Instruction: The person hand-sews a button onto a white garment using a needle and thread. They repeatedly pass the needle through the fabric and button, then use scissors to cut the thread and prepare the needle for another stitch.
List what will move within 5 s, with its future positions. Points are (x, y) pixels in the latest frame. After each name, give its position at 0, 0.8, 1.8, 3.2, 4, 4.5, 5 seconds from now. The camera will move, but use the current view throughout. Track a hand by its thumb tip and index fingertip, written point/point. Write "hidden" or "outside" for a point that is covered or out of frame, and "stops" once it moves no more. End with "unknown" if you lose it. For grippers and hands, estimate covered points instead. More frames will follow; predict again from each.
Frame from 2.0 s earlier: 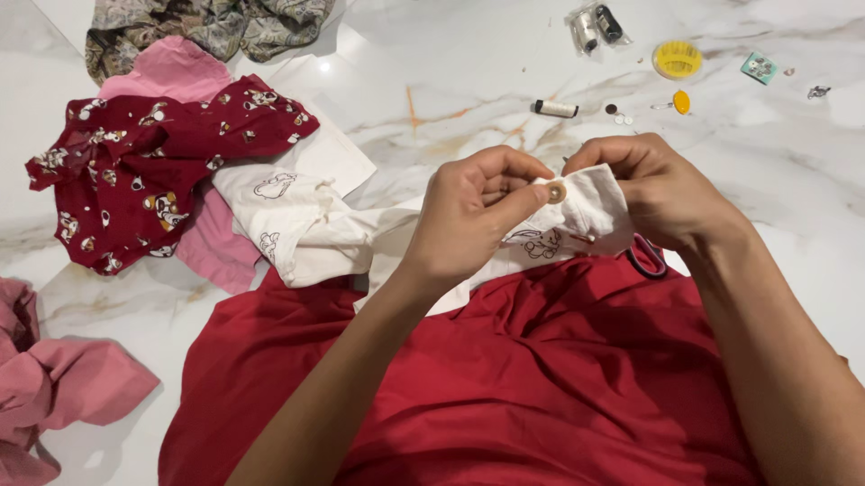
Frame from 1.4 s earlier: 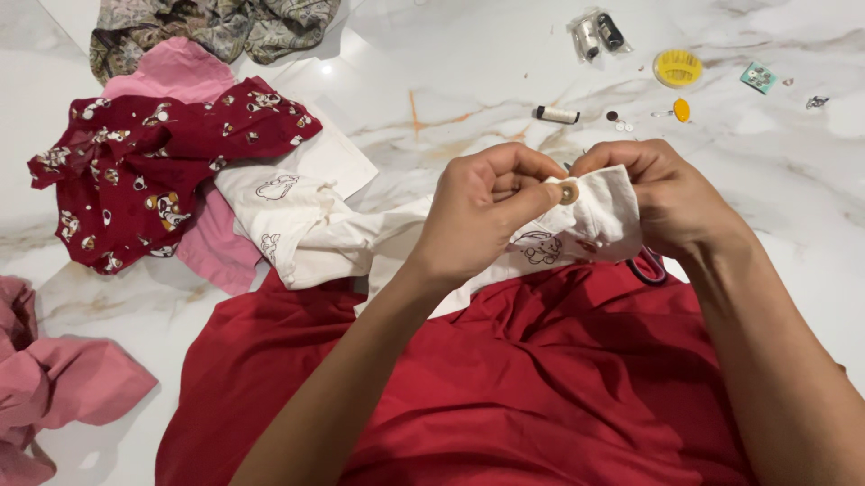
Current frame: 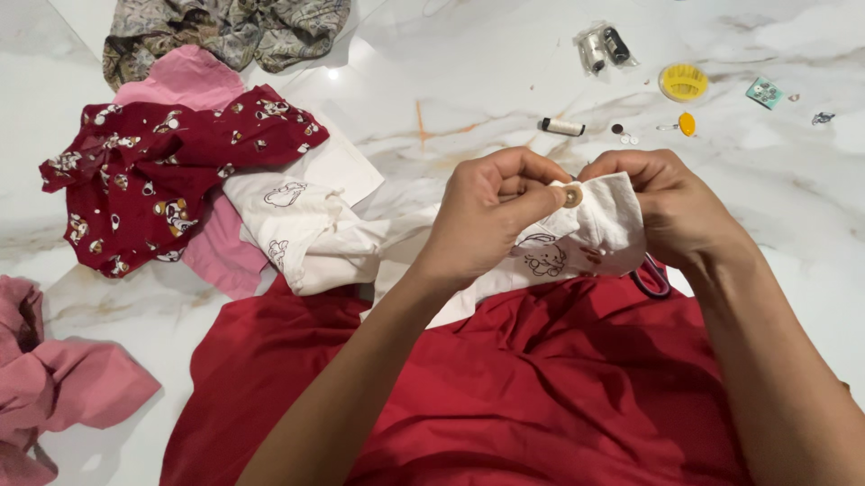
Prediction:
right hand: (590, 203)/(584, 194) (589, 200)/(579, 193) (596, 202)/(583, 188) (605, 200)/(595, 186) (608, 202)/(596, 186) (603, 199)/(591, 189) (596, 181)/(580, 173)

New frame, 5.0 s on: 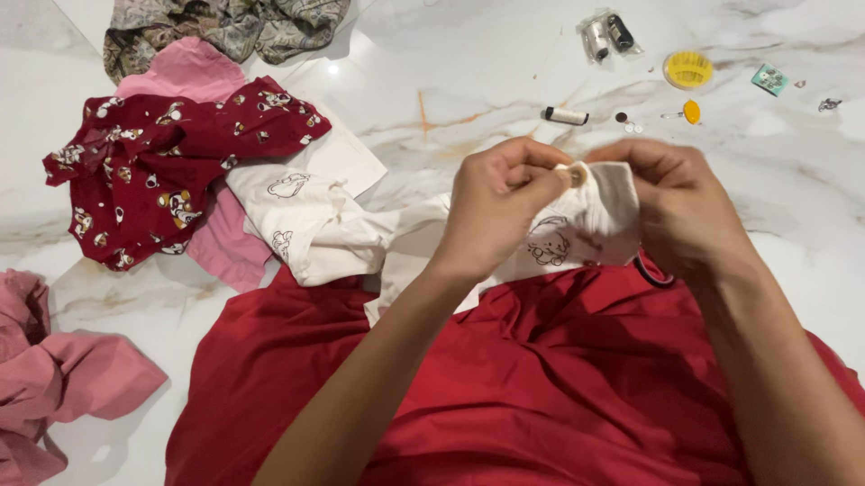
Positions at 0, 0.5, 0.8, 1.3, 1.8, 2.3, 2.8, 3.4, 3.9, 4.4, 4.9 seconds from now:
sewing needle with thread: hidden (556, 165) (563, 164) (581, 162) (585, 202) (577, 190) (569, 187) (567, 185) (563, 186) (565, 184) (566, 179)
left hand: (566, 179)/(571, 167) (550, 169)/(553, 159) (554, 171)/(561, 158) (568, 168)/(575, 159) (529, 162)/(532, 152) (542, 178)/(543, 170) (551, 173)/(551, 161) (546, 174)/(550, 159) (546, 176)/(552, 158) (555, 185)/(561, 168) (546, 177)/(553, 159)
right hand: (599, 173)/(582, 165) (567, 174)/(563, 157) (571, 169)/(575, 164) (589, 159)/(597, 167) (601, 202)/(601, 202) (604, 186)/(594, 183) (583, 204)/(574, 198) (582, 201)/(575, 196) (576, 201)/(572, 196) (574, 187)/(567, 193) (575, 209)/(582, 224)

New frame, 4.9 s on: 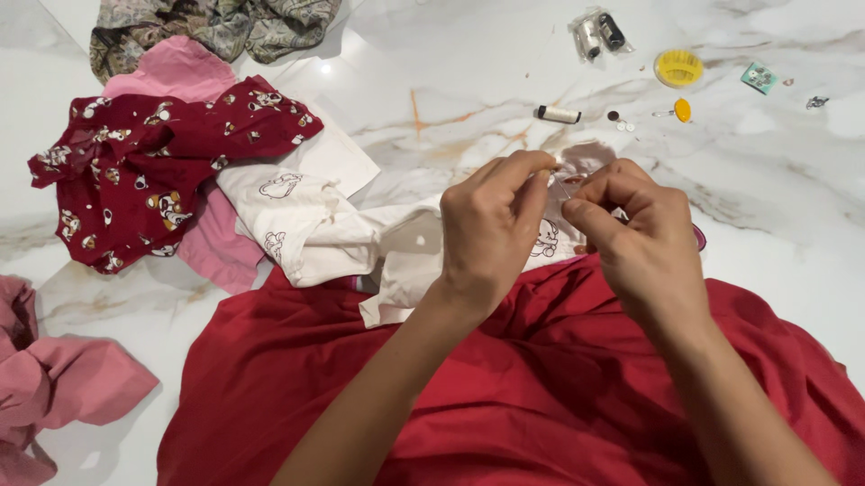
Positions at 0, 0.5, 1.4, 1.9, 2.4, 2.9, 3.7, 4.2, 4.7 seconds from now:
sewing needle with thread: (561, 177) (562, 172) (612, 90) (602, 122) (601, 159) (604, 156) (550, 177) stops
left hand: (542, 174)/(548, 157) (535, 192)/(547, 174) (522, 187)/(529, 170) (525, 155)/(522, 157) (528, 184)/(532, 162) (553, 199)/(543, 170) (539, 183)/(538, 150) stops
right hand: (570, 206)/(577, 221) (598, 166)/(595, 165) (629, 77)/(625, 83) (617, 117)/(615, 119) (615, 148)/(620, 154) (622, 155)/(617, 156) (571, 188)/(565, 176) (570, 192)/(563, 181) (565, 195)/(561, 183)

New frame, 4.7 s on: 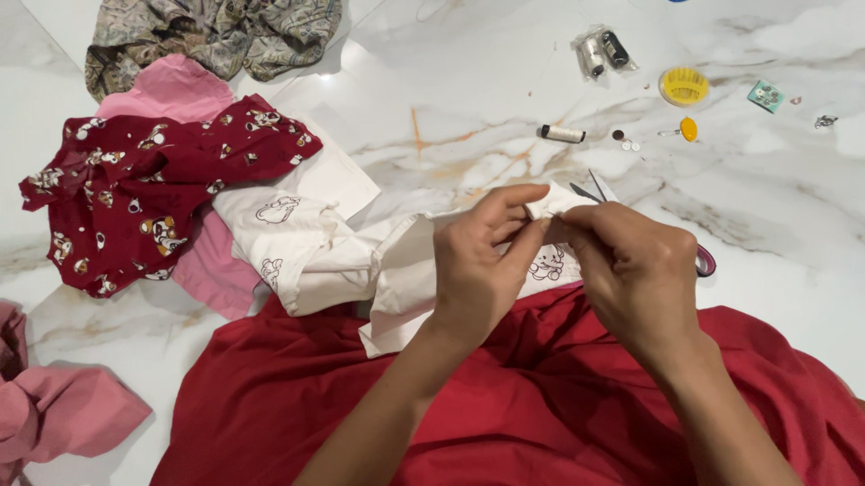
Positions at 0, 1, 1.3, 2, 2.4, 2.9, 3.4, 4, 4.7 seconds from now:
sewing needle with thread: (556, 215) (554, 212) (550, 213) (554, 218) (549, 211) (554, 197) (537, 180) (546, 171) (547, 165)
left hand: (546, 219)/(546, 185) (546, 219)/(539, 188) (542, 220)/(536, 190) (549, 225)/(541, 194) (545, 222)/(541, 192) (544, 212)/(543, 185) (531, 209)/(532, 183) (536, 208)/(533, 184) (551, 196)/(546, 176)
right hand: (573, 227)/(568, 214) (570, 220)/(572, 215) (561, 225)/(563, 216) (573, 237)/(568, 232) (560, 228)/(564, 222) (566, 207)/(596, 187) (547, 186)/(542, 171) (553, 170)/(554, 178) (556, 158)/(554, 168)

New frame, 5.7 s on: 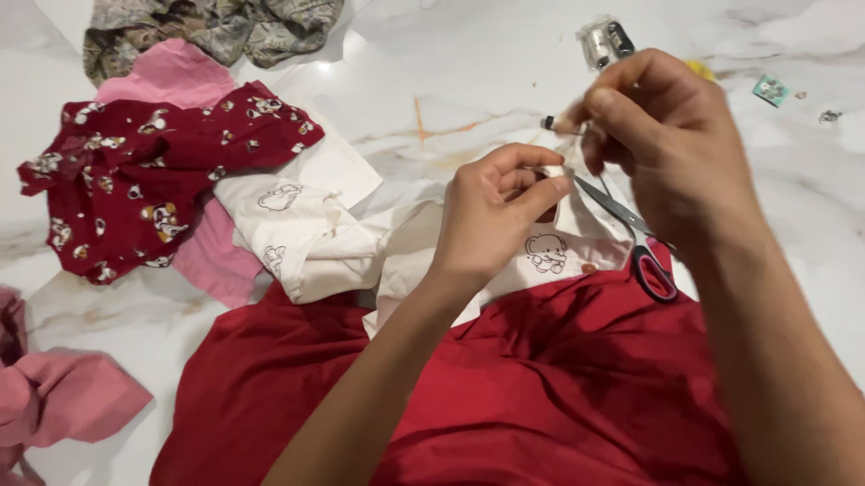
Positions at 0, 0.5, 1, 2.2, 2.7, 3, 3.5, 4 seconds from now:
sewing needle with thread: (584, 108) (571, 161) (576, 167) (560, 159) (617, 106) (665, 36) (608, 106) (597, 134)
left hand: (564, 185)/(561, 170) (555, 177)/(560, 160) (553, 173)/(559, 155) (551, 167)/(558, 152) (556, 171)/(562, 157) (561, 169)/(571, 153) (576, 175)/(575, 152) (555, 184)/(549, 153)
right hand: (605, 104)/(604, 109) (586, 158)/(585, 156) (590, 160)/(594, 158) (589, 194)/(570, 162) (650, 104)/(656, 94) (679, 35)/(673, 40) (625, 100)/(618, 101) (619, 145)/(612, 133)

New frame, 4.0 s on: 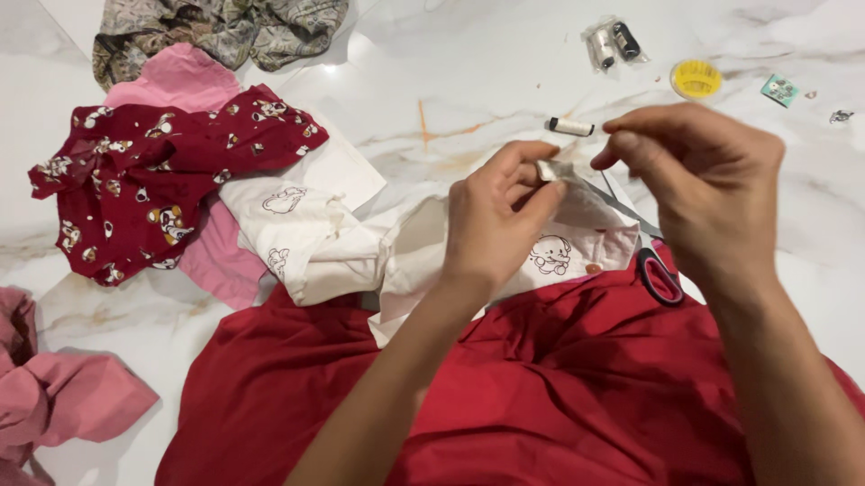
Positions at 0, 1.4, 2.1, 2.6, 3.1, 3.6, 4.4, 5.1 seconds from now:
sewing needle with thread: (601, 132) (573, 182) (569, 184) (565, 193) (566, 193) (553, 174) (533, 181) (584, 128)
left hand: (560, 183)/(554, 152) (554, 190)/(557, 161) (557, 189)/(552, 165) (551, 184)/(548, 163) (557, 186)/(552, 169) (550, 184)/(549, 166) (528, 210)/(529, 173) (541, 204)/(539, 184)
right hand: (624, 144)/(617, 132) (601, 200)/(587, 183) (585, 193)/(584, 181) (574, 202)/(577, 191) (581, 210)/(579, 202) (570, 188)/(600, 166) (551, 187)/(543, 174) (590, 122)/(584, 128)

